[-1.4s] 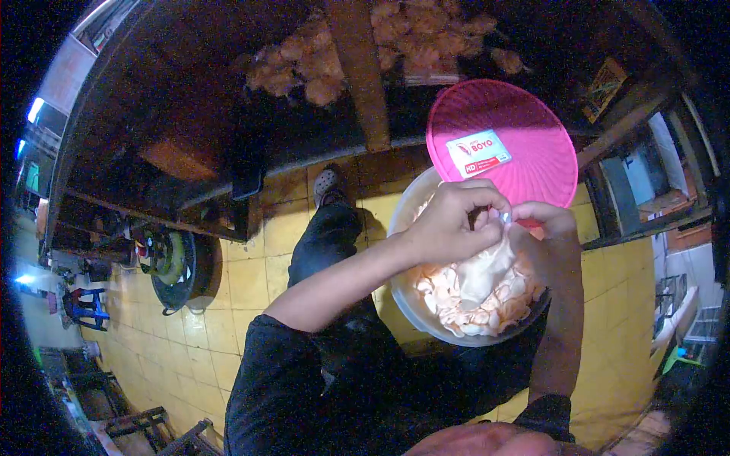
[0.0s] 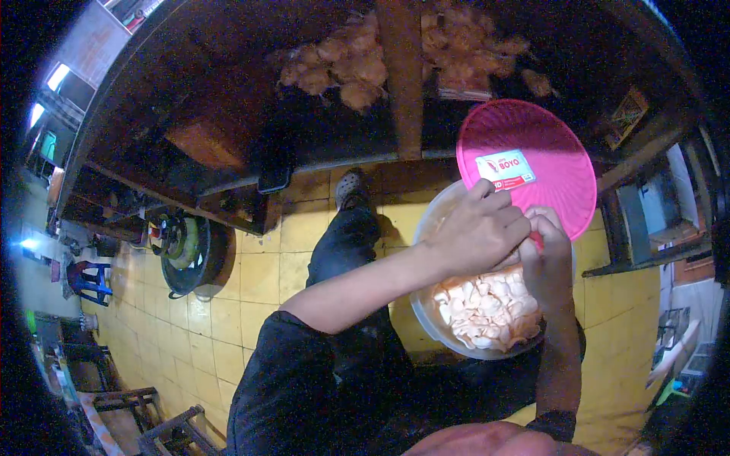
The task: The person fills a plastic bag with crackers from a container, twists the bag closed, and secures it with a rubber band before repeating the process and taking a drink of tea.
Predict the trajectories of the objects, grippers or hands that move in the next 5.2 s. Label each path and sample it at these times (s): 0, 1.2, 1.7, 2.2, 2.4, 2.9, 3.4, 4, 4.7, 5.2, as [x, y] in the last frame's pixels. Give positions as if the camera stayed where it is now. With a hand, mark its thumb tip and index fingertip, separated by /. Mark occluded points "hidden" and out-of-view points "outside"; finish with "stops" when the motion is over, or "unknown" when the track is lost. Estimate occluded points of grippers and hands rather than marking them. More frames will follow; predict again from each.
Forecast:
small clear plastic bag of crackers: [510, 258] [508, 260] [518, 268] [327, 132] [261, 38] hidden hidden hidden hidden hidden
glass of tea with green spoon: [619, 127] [619, 127] [619, 127] [619, 127] [619, 127] [619, 127] [619, 127] [631, 137] [673, 313] [653, 379]
left hand: [516, 241]/[518, 227] [519, 234]/[531, 220] [516, 258]/[529, 246] [293, 103]/[293, 100] [298, 99]/[290, 90] [429, 189]/[430, 175] [452, 211]/[458, 189] [449, 217]/[456, 196] [453, 196]/[455, 173] [449, 191]/[446, 168]
right hand: [524, 237]/[526, 227] [524, 235]/[533, 234] [547, 242]/[542, 253] [555, 233]/[552, 215] [566, 235]/[564, 219] [624, 177]/[636, 163] [589, 119]/[604, 111] [617, 133]/[648, 127] [644, 316]/[696, 301] [638, 373]/[684, 362]

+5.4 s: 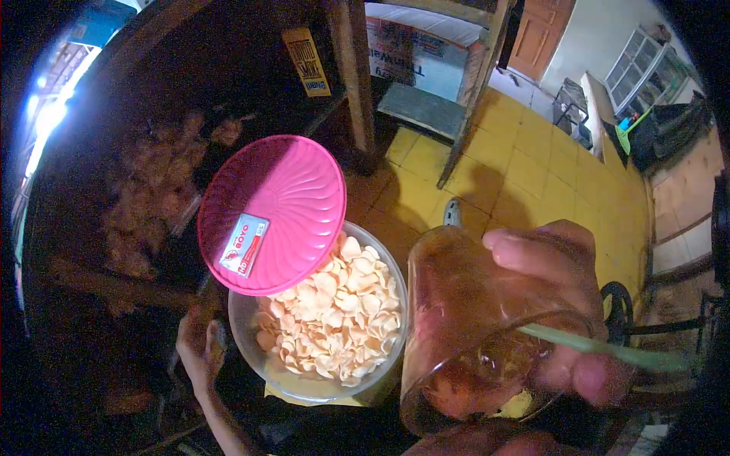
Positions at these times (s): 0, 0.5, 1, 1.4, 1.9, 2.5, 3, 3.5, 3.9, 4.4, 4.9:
glass of tea with green spoon: [488, 336] [515, 319] [523, 318] [527, 320] [508, 311] [361, 110] [296, 86] [289, 78] [295, 84] stops
BOYO pack of plastic bags: [244, 245] [244, 245] [244, 245] [244, 245] [244, 245] [244, 245] [244, 245] [244, 245] [235, 246] [231, 255] [223, 257]
left hand: [209, 320]/[197, 306] [213, 319]/[204, 306] [213, 319]/[204, 307] [216, 318]/[207, 307] [214, 317]/[207, 308] [218, 324]/[205, 310] [223, 331]/[213, 316] [278, 372]/[271, 346] [383, 431]/[385, 410] [389, 437]/[377, 423] [252, 280]/[242, 263]
right hand: [443, 339]/[535, 259] [470, 355]/[536, 280] [470, 334]/[554, 287] [492, 354]/[582, 282] [440, 338]/[594, 239] [337, 145]/[364, 65] [272, 107]/[295, 66] [270, 114]/[289, 84] [235, 276]/[237, 262] [249, 272]/[249, 260] [260, 248]/[255, 245]

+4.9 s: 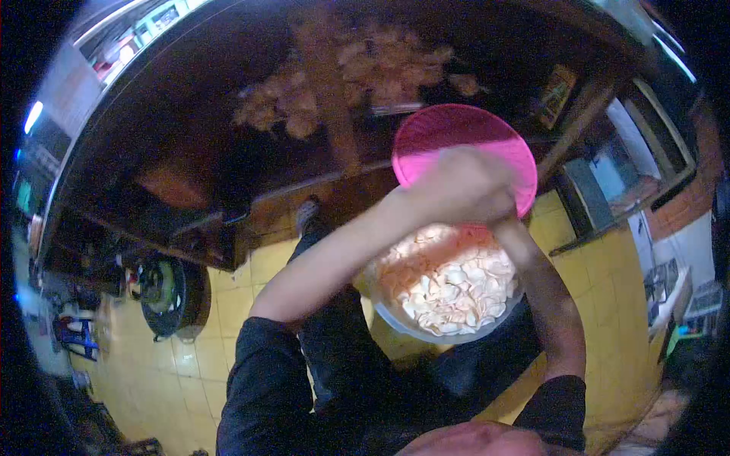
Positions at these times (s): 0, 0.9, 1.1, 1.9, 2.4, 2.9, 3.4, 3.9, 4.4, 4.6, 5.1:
small clear plastic bag of crackers: hidden [464, 180] [464, 176] [464, 196] [454, 192] [448, 188] [417, 180] [427, 196] [447, 213] [447, 217] [454, 216]
left hand: [507, 199]/[506, 182] [455, 180]/[462, 172] [451, 183]/[456, 178] [471, 214]/[459, 198] [448, 199]/[439, 193] [431, 177]/[429, 159] [401, 179]/[412, 175] [412, 188]/[421, 179] [433, 209]/[447, 198] [449, 219]/[457, 185] [452, 226]/[461, 199]
right hand: [469, 183]/[466, 177] [472, 184]/[472, 179] [468, 183]/[469, 182] [466, 189]/[475, 177] [455, 192]/[466, 171] [472, 186]/[475, 182] [436, 255]/[438, 221] [438, 268]/[433, 252] [459, 198]/[457, 201] [461, 191]/[456, 192] [461, 221]/[464, 195]

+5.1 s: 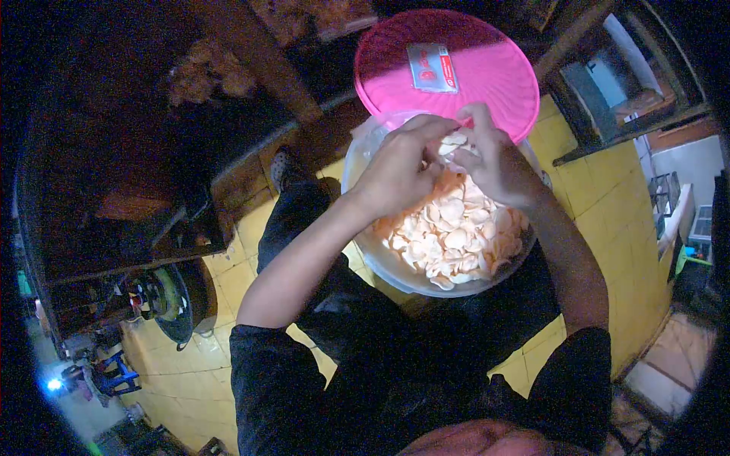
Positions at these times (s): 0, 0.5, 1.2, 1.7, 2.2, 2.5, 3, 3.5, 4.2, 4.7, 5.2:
small clear plastic bag of crackers: [447, 148] [419, 139] [437, 142] [468, 164] [454, 154] [467, 167] [465, 166] [475, 164] [444, 178] [402, 145] [424, 152]
left hand: [447, 164]/[453, 126] [410, 136]/[416, 115] [424, 128]/[431, 119] [462, 165]/[467, 137] [466, 145]/[455, 117] [458, 147]/[462, 143] [465, 147]/[469, 137] [485, 181]/[481, 134] [444, 163]/[452, 154] [385, 132]/[398, 133] [410, 133]/[420, 130]
right hand: [457, 152]/[454, 118] [483, 180]/[480, 128] [489, 225]/[484, 206] [488, 130]/[483, 118] [466, 164]/[462, 154] [467, 164]/[463, 161] [460, 168]/[457, 162] [474, 150]/[475, 134] [448, 182]/[456, 160] [471, 231]/[459, 214] [470, 245]/[464, 231]

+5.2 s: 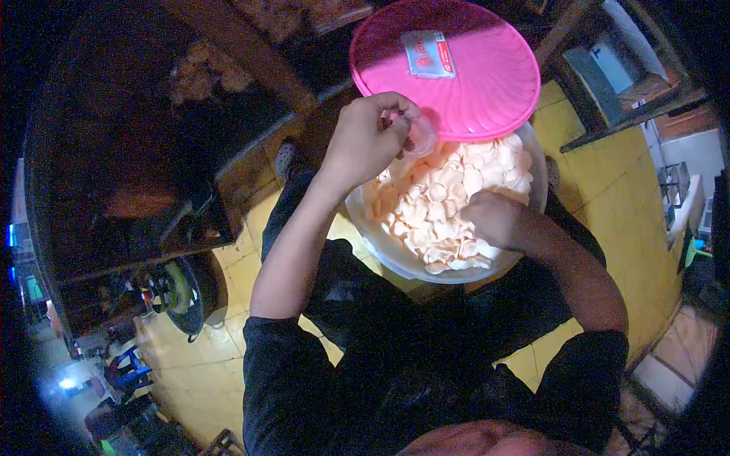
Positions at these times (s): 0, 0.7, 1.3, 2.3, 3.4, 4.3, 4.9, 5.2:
small clear plastic bag of crackers: [416, 137] [445, 147] [455, 165] [420, 95] [451, 135] [459, 139] [445, 146] [451, 140]
left hand: [401, 119]/[412, 116] [447, 138]/[453, 120] [437, 117]/[436, 102] [437, 101]/[472, 101] [437, 117]/[426, 104] [444, 103]/[442, 94] [448, 114]/[437, 94] [450, 126]/[441, 107]
right hand: [470, 231]/[463, 217] [467, 149]/[453, 128] [454, 136]/[456, 111] [435, 166]/[428, 155] [441, 92]/[447, 87] [452, 89]/[457, 82] [455, 100]/[447, 86] [462, 118]/[455, 110]

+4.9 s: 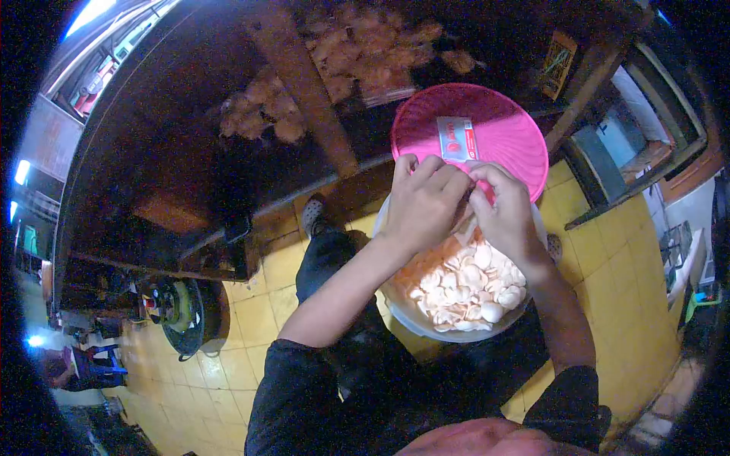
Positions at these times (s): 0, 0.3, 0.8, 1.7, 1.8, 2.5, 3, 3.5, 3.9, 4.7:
small clear plastic bag of crackers: [465, 222] [470, 218] [461, 209] [462, 216] [468, 216] [447, 82] [432, 73] stops
empty clear plastic bag: hidden hidden hidden hidden hidden hidden [458, 150] [464, 158] [461, 159] [477, 165]
left hand: [471, 197]/[465, 181] [471, 207]/[466, 191] [455, 186]/[453, 176] [469, 189]/[471, 181] [474, 183]/[477, 173] [436, 80]/[433, 83] [446, 150]/[450, 144] [449, 154]/[450, 145] [458, 164]/[468, 158] [467, 155]/[468, 149]
right hand: [477, 186]/[472, 174] [481, 200]/[476, 193] [475, 193]/[469, 183] [481, 193]/[486, 191] [485, 183]/[484, 188] [500, 159]/[498, 155] [473, 163]/[470, 152] [479, 158]/[475, 152] [472, 163]/[472, 155] [491, 157]/[490, 151]

